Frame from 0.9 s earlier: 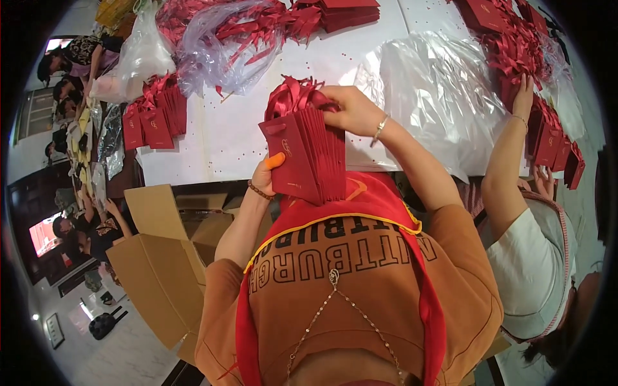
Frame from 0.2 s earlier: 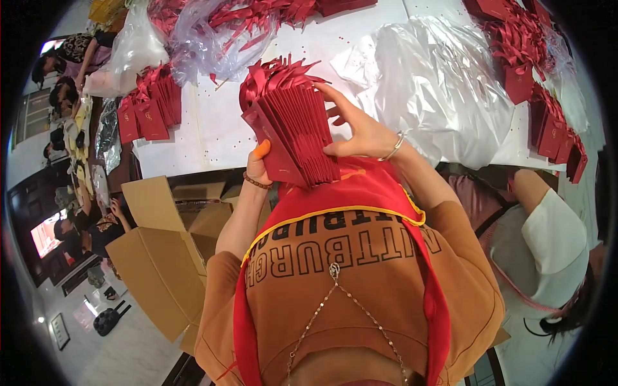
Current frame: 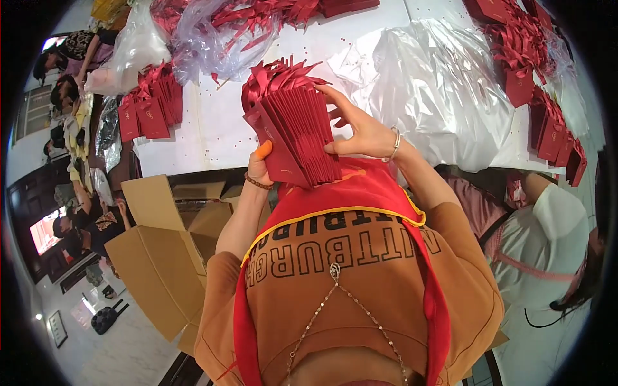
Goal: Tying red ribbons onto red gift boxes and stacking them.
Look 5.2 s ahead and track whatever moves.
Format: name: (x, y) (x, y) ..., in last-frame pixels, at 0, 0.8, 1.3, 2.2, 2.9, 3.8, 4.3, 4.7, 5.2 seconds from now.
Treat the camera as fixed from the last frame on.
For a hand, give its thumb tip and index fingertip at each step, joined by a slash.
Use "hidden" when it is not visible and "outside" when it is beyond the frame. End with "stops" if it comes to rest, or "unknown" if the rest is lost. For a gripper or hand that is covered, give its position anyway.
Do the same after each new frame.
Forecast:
stack of red gift bags with ribbon handles: (294, 132) (298, 133) (302, 133) (278, 111) (265, 116) (275, 115) (263, 123) (209, 122) (210, 114)
left hand: (268, 142)/(282, 127) (274, 141)/(281, 124) (270, 138)/(283, 123) (267, 125)/(259, 107) (198, 134)/(221, 98) (266, 137)/(239, 117) (248, 129)/(237, 107) (198, 122)/(197, 112) (200, 115)/(195, 108)
right hand: (330, 149)/(318, 87) (318, 108)/(311, 83) (316, 94)/(311, 89) (280, 133)/(258, 83) (283, 118)/(271, 90) (279, 111)/(277, 87) (258, 126)/(249, 90) (258, 122)/(255, 106) (286, 58)/(286, 53)

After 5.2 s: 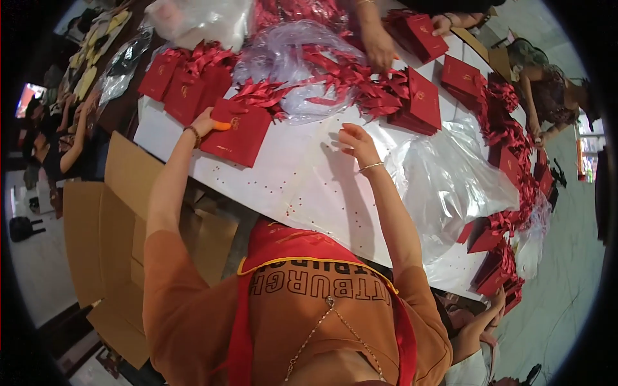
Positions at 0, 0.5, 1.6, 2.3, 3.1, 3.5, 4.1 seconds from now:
stack of red gift bags with ribbon handles: (417, 102) (417, 102) (377, 130) (335, 162) (321, 162) (337, 167) (328, 119)
left hand: (229, 126)/(226, 113) (218, 129)/(209, 99) (369, 126)/(361, 125) (330, 165)/(332, 144) (273, 141)/(291, 128) (315, 169)/(343, 138) (315, 118)/(316, 106)
right hand: (340, 137)/(340, 129) (437, 93)/(445, 90) (402, 112)/(412, 123) (343, 183)/(361, 135) (327, 176)/(351, 142) (323, 174)/(347, 148) (396, 211)/(409, 203)

